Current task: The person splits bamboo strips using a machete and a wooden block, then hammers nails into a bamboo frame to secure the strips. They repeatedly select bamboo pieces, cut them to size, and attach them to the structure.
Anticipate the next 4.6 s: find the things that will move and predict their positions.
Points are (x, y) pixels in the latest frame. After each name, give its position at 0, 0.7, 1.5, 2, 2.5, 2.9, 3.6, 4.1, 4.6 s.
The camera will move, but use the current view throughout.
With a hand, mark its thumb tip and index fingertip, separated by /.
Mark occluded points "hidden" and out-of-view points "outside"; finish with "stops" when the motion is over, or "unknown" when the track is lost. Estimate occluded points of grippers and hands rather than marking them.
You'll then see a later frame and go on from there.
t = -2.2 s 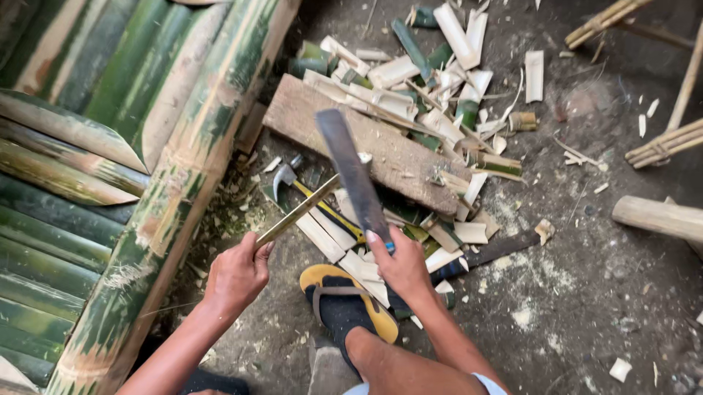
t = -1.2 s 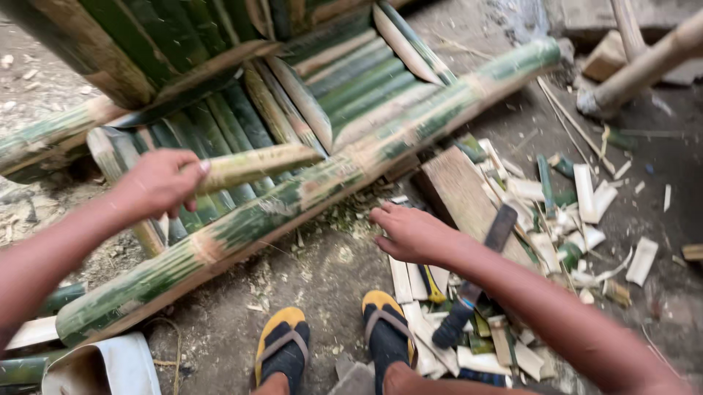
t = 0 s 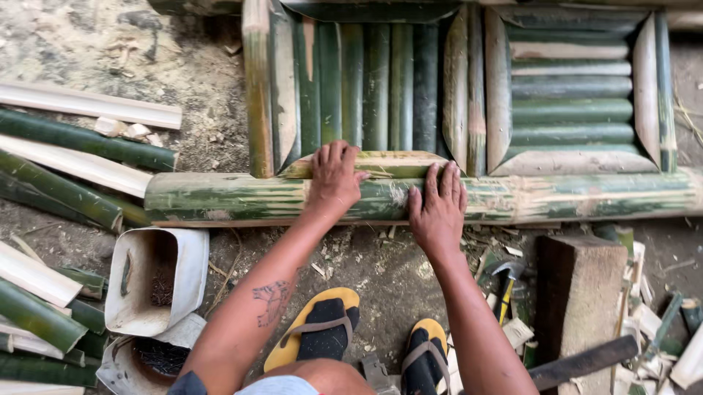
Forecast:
tapered yellow-green bamboo strip: (368, 165) (349, 166) (356, 192) stops
claw hammer with yellow and black handle: (506, 296) (500, 288) (328, 239) (199, 385) (203, 377) (209, 378) (373, 253) (499, 246) (484, 244)
left hand: (363, 179)/(352, 153) (363, 189)/(358, 167) (270, 279)/(265, 267) (223, 360)/(222, 360) (205, 364)/(214, 358) (200, 374)/(214, 368) (295, 259)/(294, 248) (435, 169)/(433, 164) (431, 162)/(426, 159)
right hand: (403, 186)/(425, 160) (497, 272)/(522, 268) (337, 274)/(342, 271) (230, 388)/(241, 374) outside/(238, 379) (230, 384)/(243, 370) (381, 283)/(383, 262) (505, 265)/(492, 266) (487, 269)/(475, 257)

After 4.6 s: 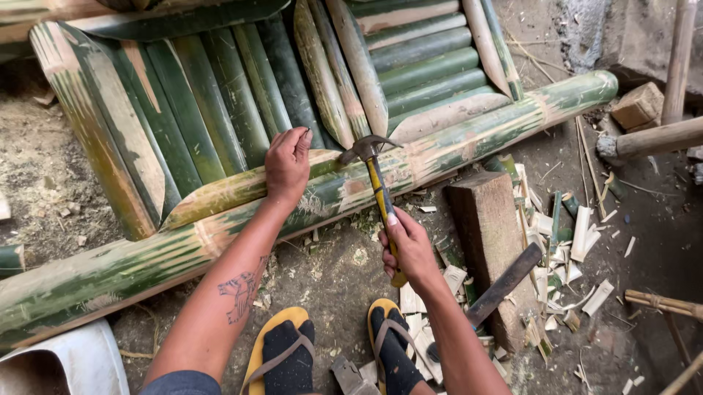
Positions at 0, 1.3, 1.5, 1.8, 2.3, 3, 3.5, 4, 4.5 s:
claw hammer with yellow and black handle: (380, 197) (370, 182) (351, 189) (353, 192) (364, 190) (355, 191) (355, 192) (356, 196) (352, 201)
left hand: (310, 133)/(306, 131) (316, 163)/(320, 163) (313, 163)/(320, 161) (317, 170)/(324, 159) (312, 182)/(303, 159) (310, 180)/(302, 157) (308, 176)/(301, 154) (286, 169)/(297, 157) (290, 151)/(279, 152)
right hand: (389, 219)/(378, 212) (365, 218)/(369, 225) (359, 222)/(368, 230) (357, 216)/(369, 227) (370, 221)/(374, 234) (365, 222)/(368, 232) (354, 217)/(360, 225) (366, 215)/(368, 222) (358, 226)/(362, 231)

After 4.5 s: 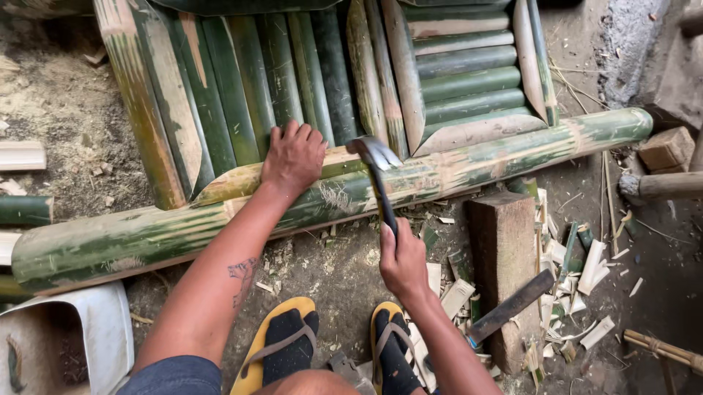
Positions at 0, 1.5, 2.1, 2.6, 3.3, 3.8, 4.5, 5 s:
claw hammer with yellow and black handle: (383, 200) (364, 192) outside (145, 388) (149, 378) (159, 379) (212, 276) (300, 211)
small nail: hidden hidden hidden hidden (113, 391) outside hidden hidden
left hand: (328, 137)/(316, 136) (298, 146)/(294, 136) (131, 394)/(128, 385) (149, 369)/(144, 371) outside outside (118, 359)/(115, 352) (238, 166)/(247, 154)
right hand: (385, 226)/(387, 232) (369, 230)/(369, 241) outside/(212, 372) outside/(206, 386) (179, 388)/(209, 369) (192, 391)/(219, 370) (243, 307)/(264, 302) (317, 231)/(327, 247)

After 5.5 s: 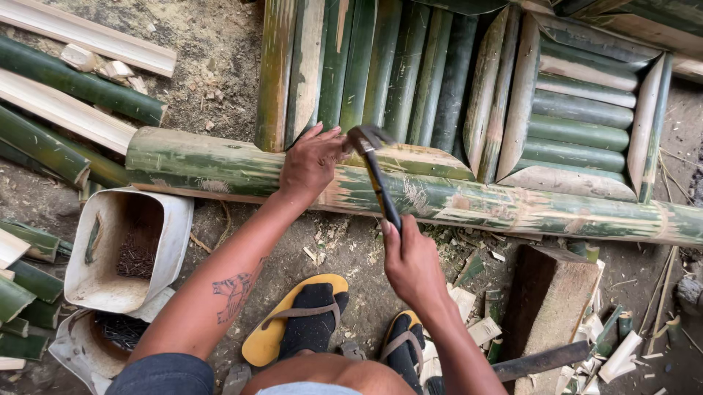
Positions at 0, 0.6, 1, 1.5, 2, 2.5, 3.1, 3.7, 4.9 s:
claw hammer with yellow and black handle: (381, 192) (397, 197) (372, 228) (367, 217) (394, 210) (386, 191) (376, 192) (374, 202) (385, 203)
left hand: (336, 151)/(347, 155) (311, 121)/(323, 117) (317, 123)/(300, 90) (308, 128)/(302, 95) (306, 128)/(301, 92) (306, 123)/(300, 89) (306, 124)/(301, 93) (310, 126)/(304, 93) (314, 127)/(305, 92)
right hand: (393, 231)/(397, 245) (403, 232)/(405, 233) (390, 244)/(398, 228) (387, 237)/(397, 228) (404, 238)/(407, 244) (394, 226)/(400, 235) (391, 228)/(398, 241) (390, 235)/(396, 240) (396, 233)/(403, 249)

